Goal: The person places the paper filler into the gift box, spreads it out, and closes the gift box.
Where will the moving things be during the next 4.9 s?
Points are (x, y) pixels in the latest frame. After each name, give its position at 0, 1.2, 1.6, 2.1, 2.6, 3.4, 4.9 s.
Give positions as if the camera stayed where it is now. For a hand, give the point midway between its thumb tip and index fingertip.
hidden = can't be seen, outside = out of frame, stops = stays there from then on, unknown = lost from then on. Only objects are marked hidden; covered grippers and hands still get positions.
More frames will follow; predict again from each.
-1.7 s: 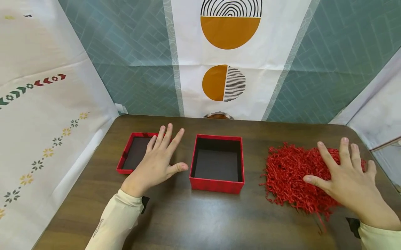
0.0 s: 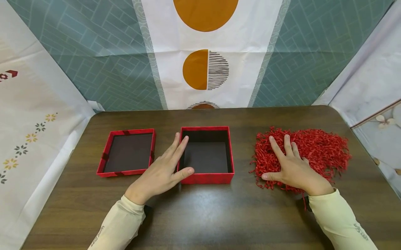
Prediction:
bunch of red shredded paper filler: (302, 154) (306, 159) (307, 156) (312, 147) (323, 138) (334, 128) (288, 118)
right hand: (264, 156) (287, 149) (300, 142) (315, 129) (332, 119) (347, 105) (299, 93)

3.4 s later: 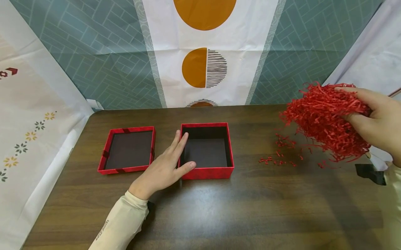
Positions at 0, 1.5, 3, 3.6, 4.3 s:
bunch of red shredded paper filler: (328, 119) (287, 109) (210, 141) (199, 152) (202, 153)
right hand: (340, 100) (295, 88) (207, 128) (192, 154) (196, 147)

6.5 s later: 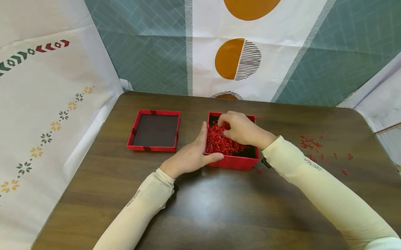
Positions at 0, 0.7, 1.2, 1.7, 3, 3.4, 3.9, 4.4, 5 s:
bunch of red shredded paper filler: (222, 140) (222, 141) (230, 139) (226, 138) (235, 137) stops
right hand: (219, 131) (218, 146) (229, 123) (219, 145) (284, 118) (336, 134) (352, 163) (336, 152) (299, 151)

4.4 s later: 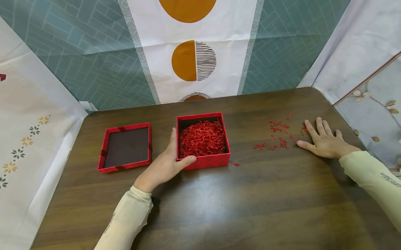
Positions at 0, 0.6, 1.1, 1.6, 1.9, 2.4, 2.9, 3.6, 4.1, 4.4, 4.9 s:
small clump of red paper scraps: (279, 136) (272, 137) (265, 140) stops
right hand: (302, 130) (269, 136) (284, 115) (272, 116) (264, 124) (267, 120) (261, 114) (255, 118) (221, 147) (234, 150) (225, 175)

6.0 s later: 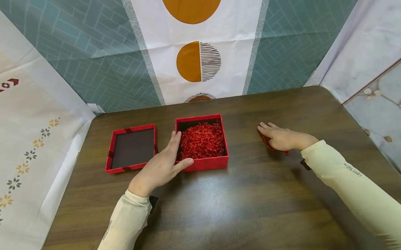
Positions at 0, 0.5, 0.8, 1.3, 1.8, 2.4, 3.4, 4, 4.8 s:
small clump of red paper scraps: (270, 143) (272, 146) (271, 146) (271, 143) (273, 146) (275, 147) (274, 149) (268, 150) (267, 156)
right hand: (262, 134) (268, 145) (266, 142) (270, 145) (268, 140) (275, 141) (276, 143) (265, 148) (268, 158)

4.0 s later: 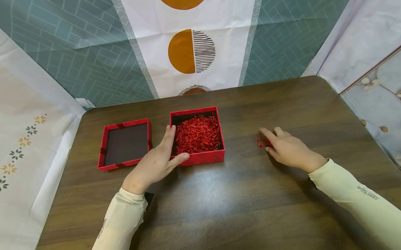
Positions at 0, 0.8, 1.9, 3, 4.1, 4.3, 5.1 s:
small clump of red paper scraps: (264, 142) (263, 149) (251, 108) (199, 112) hidden hidden hidden
right hand: (262, 140) (265, 150) (249, 102) (197, 110) (248, 107) (263, 120) (264, 138)

